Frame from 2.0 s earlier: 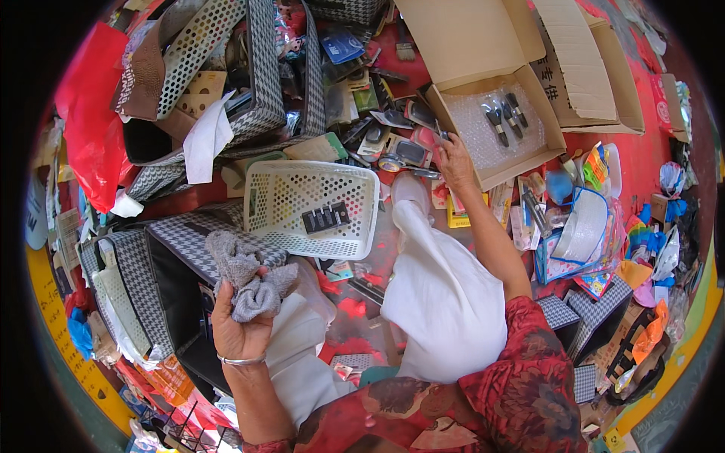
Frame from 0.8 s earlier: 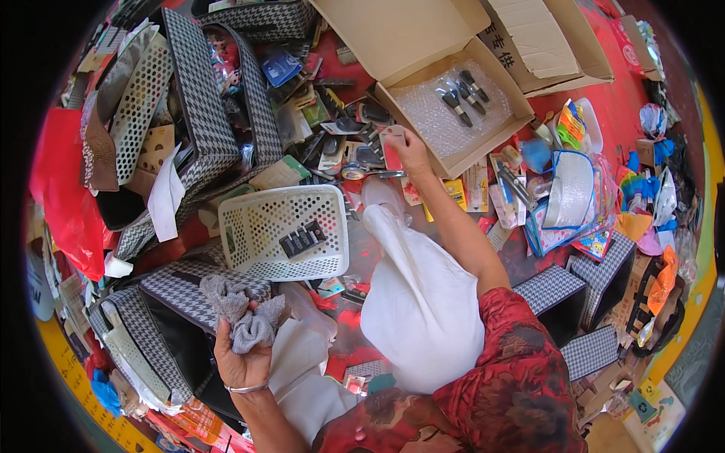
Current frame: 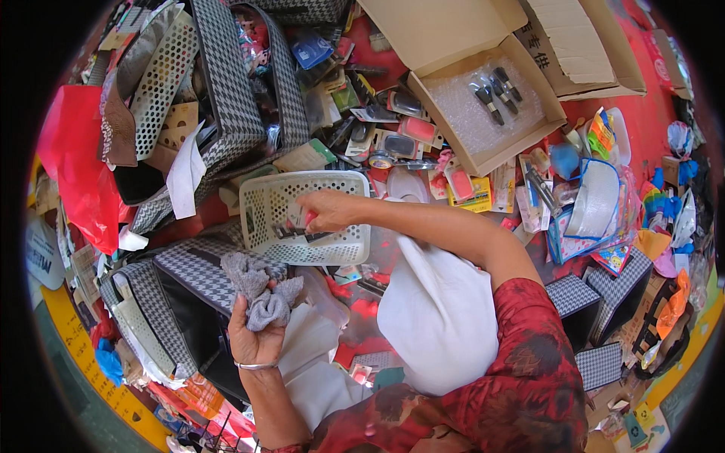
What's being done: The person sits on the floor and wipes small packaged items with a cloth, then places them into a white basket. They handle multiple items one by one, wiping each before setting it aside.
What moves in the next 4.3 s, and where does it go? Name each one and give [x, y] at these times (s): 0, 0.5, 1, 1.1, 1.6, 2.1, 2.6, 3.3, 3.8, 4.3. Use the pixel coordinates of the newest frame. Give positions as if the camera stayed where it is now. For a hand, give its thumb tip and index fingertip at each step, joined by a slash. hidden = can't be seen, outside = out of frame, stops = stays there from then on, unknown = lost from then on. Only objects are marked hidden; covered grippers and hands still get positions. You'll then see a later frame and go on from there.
pink puff packet: [302, 214] [342, 195] [342, 195] [342, 195] [342, 195] [342, 195] [342, 195] [342, 195] [342, 195] hidden
card of black hair clips: [317, 230] [309, 195] [309, 195] [309, 195] [309, 195] [309, 195] [309, 195] [309, 195] [309, 195] hidden
black puff packet: [398, 145] [394, 133] [391, 121] [374, 115] [282, 221] stops
card of black hair clips: hidden hidden hidden [406, 128] [326, 223] stops
black puff packet: hidden hidden hidden hidden hidden [418, 161] [304, 237] stops
black puff packet: [375, 114] [375, 114] [375, 114] [375, 114] [375, 114] [375, 114] [375, 114] [374, 118] [366, 122] [299, 196]
right hand: [312, 230]/[308, 216] [376, 132]/[372, 126] [412, 133]/[413, 122] [419, 129]/[415, 122] [399, 163]/[397, 153] [425, 166]/[420, 154] [402, 153]/[400, 150] [400, 119]/[399, 100] [370, 136]/[377, 120] [319, 181]/[325, 181]

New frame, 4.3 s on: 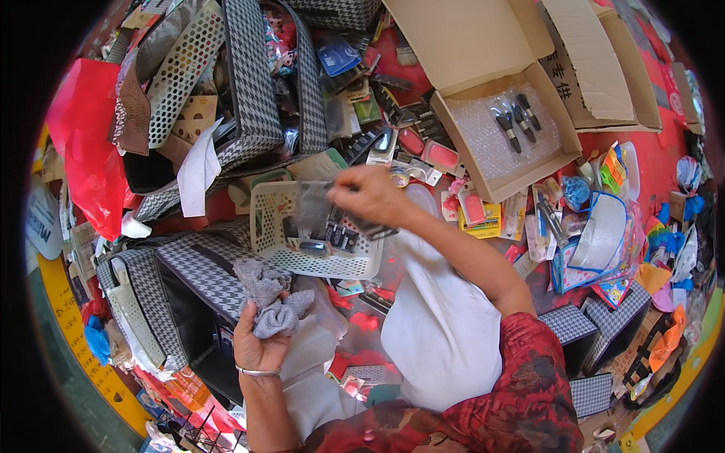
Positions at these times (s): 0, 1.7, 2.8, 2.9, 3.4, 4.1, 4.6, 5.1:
black puff packet: [314, 207] [318, 234] hidden hidden hidden hidden hidden hidden
black puff packet: [428, 122] [428, 122] [428, 122] [428, 122] [428, 122] [408, 113] [418, 124] [354, 188]
pink puff packet: [439, 155] [351, 206] stops
black puff packet with tan card: hidden hidden hidden hidden [447, 144] [307, 224] stops
right hand: [335, 194]/[341, 194] [382, 183]/[376, 182] [434, 148]/[434, 141] [436, 150]/[435, 141] [447, 141]/[454, 127] [403, 124]/[403, 111] [428, 134]/[430, 123] [373, 178]/[377, 156]

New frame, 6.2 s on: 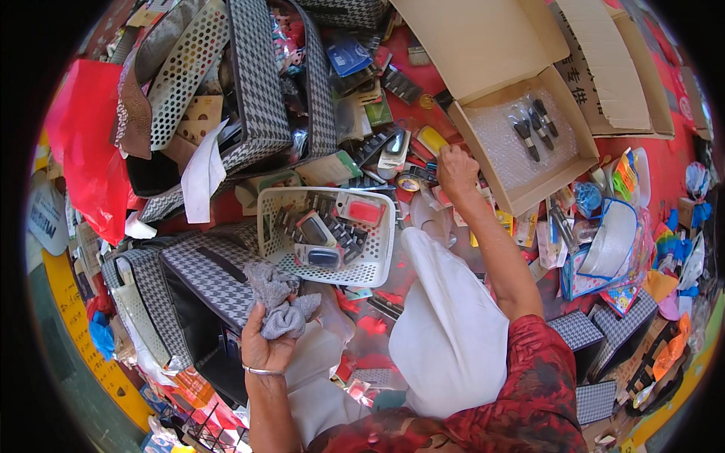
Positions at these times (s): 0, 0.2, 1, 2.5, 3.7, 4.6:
black puff packet with tan card: hidden hidden [410, 116] [359, 255] stops
black puff packet with white card: [394, 147] [394, 147] [394, 147] [381, 159] [360, 230] [360, 230]
black puff packet: [401, 86] [401, 86] [401, 86] [401, 86] [398, 83] [375, 157]
yellow puff packet: [433, 142] [448, 144] stops
right hand: [440, 159]/[441, 153] [386, 148]/[384, 142] [427, 130]/[420, 130] [388, 149]/[387, 143] [407, 106]/[405, 102] [420, 185]/[403, 169]

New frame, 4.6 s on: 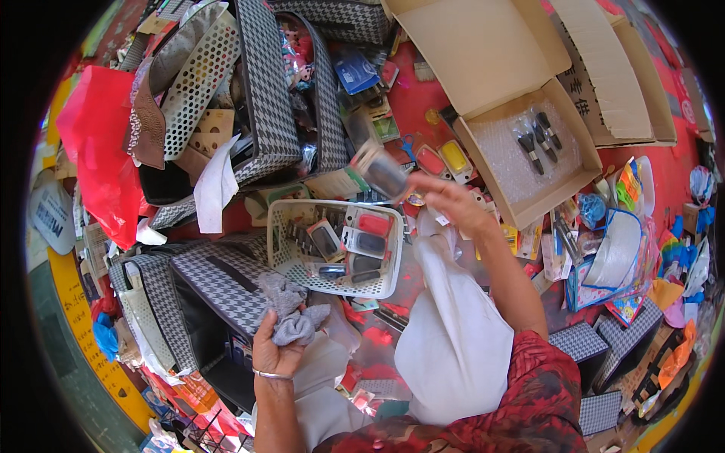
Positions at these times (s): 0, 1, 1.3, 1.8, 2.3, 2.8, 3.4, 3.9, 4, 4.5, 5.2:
grey cloth: [291, 310] [288, 307] [292, 310] [293, 310] [293, 306] [266, 302] [287, 307] [283, 307] [280, 306] [290, 306] [291, 307]
black puff packet: [382, 172] [369, 219] stops
pink puff packet: [456, 208] [456, 208] [456, 208] [459, 238] [487, 227] [487, 233] [358, 250] stops
pink puff packet: hidden [490, 227] [490, 227] [490, 227] [492, 227] [487, 231] [360, 250] stops
card of black hair clips: hidden hidden hidden hidden hidden hidden hidden [470, 222] [472, 222] [369, 217] [369, 217]
left hand: [269, 310]/[284, 297] [266, 305]/[284, 293] [271, 309]/[287, 297] [271, 307]/[289, 297] [274, 301]/[289, 289] [244, 305]/[261, 291] [263, 305]/[281, 293] [261, 303]/[277, 292] [261, 303]/[276, 291] [266, 305]/[282, 292] [268, 306]/[283, 293]
right hand: [425, 200]/[409, 185] [535, 162]/[538, 155] [475, 228]/[474, 214] [459, 255]/[471, 240] [474, 239]/[486, 235] [479, 235]/[494, 231] [386, 242]/[388, 226] [460, 236]/[465, 232] [451, 237]/[455, 231] [410, 204]/[408, 197] [441, 164]/[440, 167]

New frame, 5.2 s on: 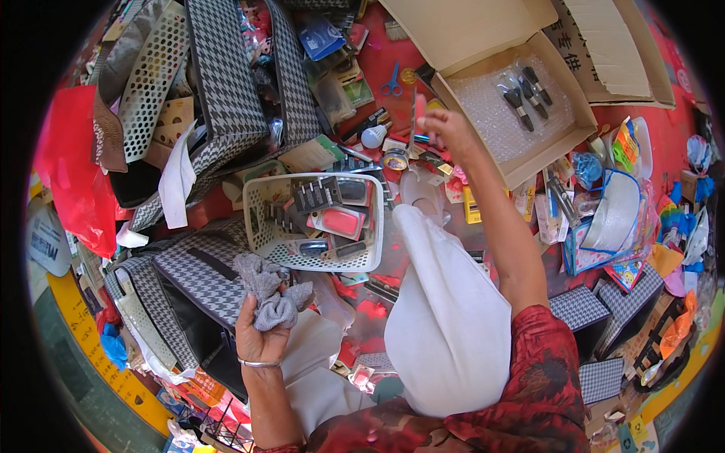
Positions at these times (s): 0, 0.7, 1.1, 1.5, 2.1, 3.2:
open cardboard box with brushes: [513, 104] [513, 104] [504, 68] [512, 63] stops
coral puff packet: [418, 116] [343, 215] stops
dark grey puff packet: hidden hidden hidden [482, 140] [475, 141] [406, 86]
right hand: [419, 124]/[419, 127] [519, 176]/[506, 182] [502, 131]/[498, 142] [517, 127]/[510, 138] [465, 146]/[485, 148] [423, 90]/[426, 88]

